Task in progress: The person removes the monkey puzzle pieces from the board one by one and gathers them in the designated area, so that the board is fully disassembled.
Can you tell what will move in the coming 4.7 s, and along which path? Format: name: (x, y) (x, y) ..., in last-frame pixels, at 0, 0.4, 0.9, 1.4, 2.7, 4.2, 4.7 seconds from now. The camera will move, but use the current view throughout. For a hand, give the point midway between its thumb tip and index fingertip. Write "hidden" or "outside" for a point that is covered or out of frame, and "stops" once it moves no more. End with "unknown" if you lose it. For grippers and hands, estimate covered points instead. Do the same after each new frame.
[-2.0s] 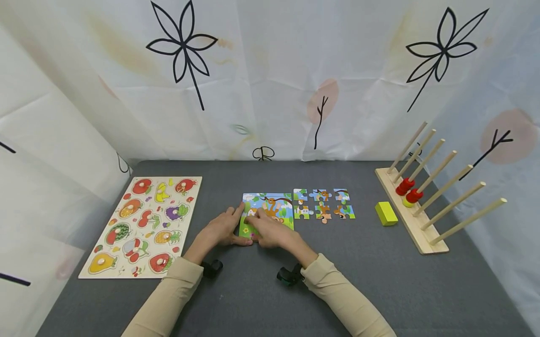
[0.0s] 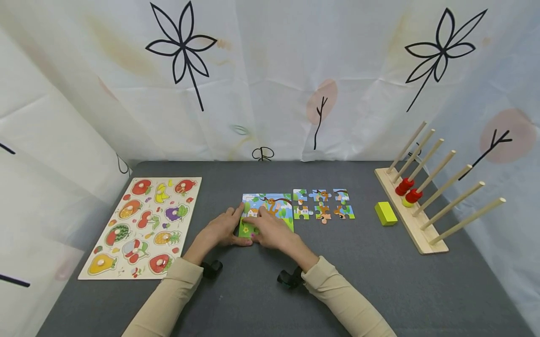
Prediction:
green corner jigsaw piece with flowers: (246, 229) (248, 229) (254, 227) (287, 219) (304, 233) (301, 232) hidden
right hand: (245, 231) (246, 234) (251, 229) (284, 222) (307, 237) (299, 231) (273, 228)

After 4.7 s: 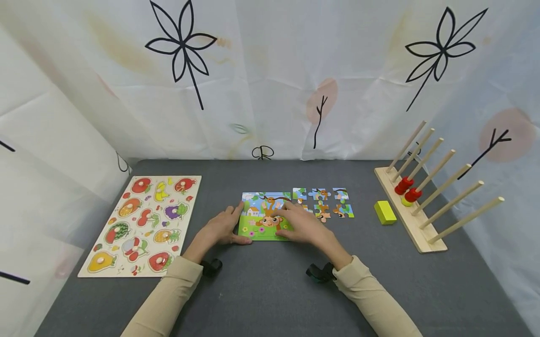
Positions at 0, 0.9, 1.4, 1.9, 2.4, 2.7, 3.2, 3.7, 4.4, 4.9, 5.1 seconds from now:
green edge jigsaw piece with monkey chin: (266, 232) (266, 232) (266, 232) (264, 232) (264, 231) (264, 231) (264, 231) (265, 230) (279, 223) (303, 221) (316, 224)
right hand: (272, 227) (266, 228) (268, 230) (264, 235) (259, 235) (259, 234) (258, 234) (258, 234) (274, 224) (299, 221) (312, 224)

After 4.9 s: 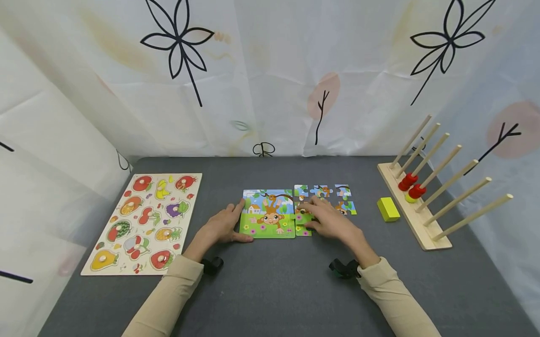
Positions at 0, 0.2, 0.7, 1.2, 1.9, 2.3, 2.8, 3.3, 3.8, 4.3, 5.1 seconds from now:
green edge jigsaw piece with monkey chin: (304, 219) (318, 221) (326, 227) (325, 228) hidden hidden (329, 229) stops
green corner jigsaw piece with monkey ear: (287, 228) (287, 228) (287, 228) (287, 228) (287, 228) (287, 228) (283, 229) (283, 229) (283, 228) (287, 225) (315, 218)
right hand: (300, 218) (313, 222) (323, 228) (323, 229) (309, 223) (285, 227) (272, 232) (273, 231) (274, 231) (279, 227) (308, 220)

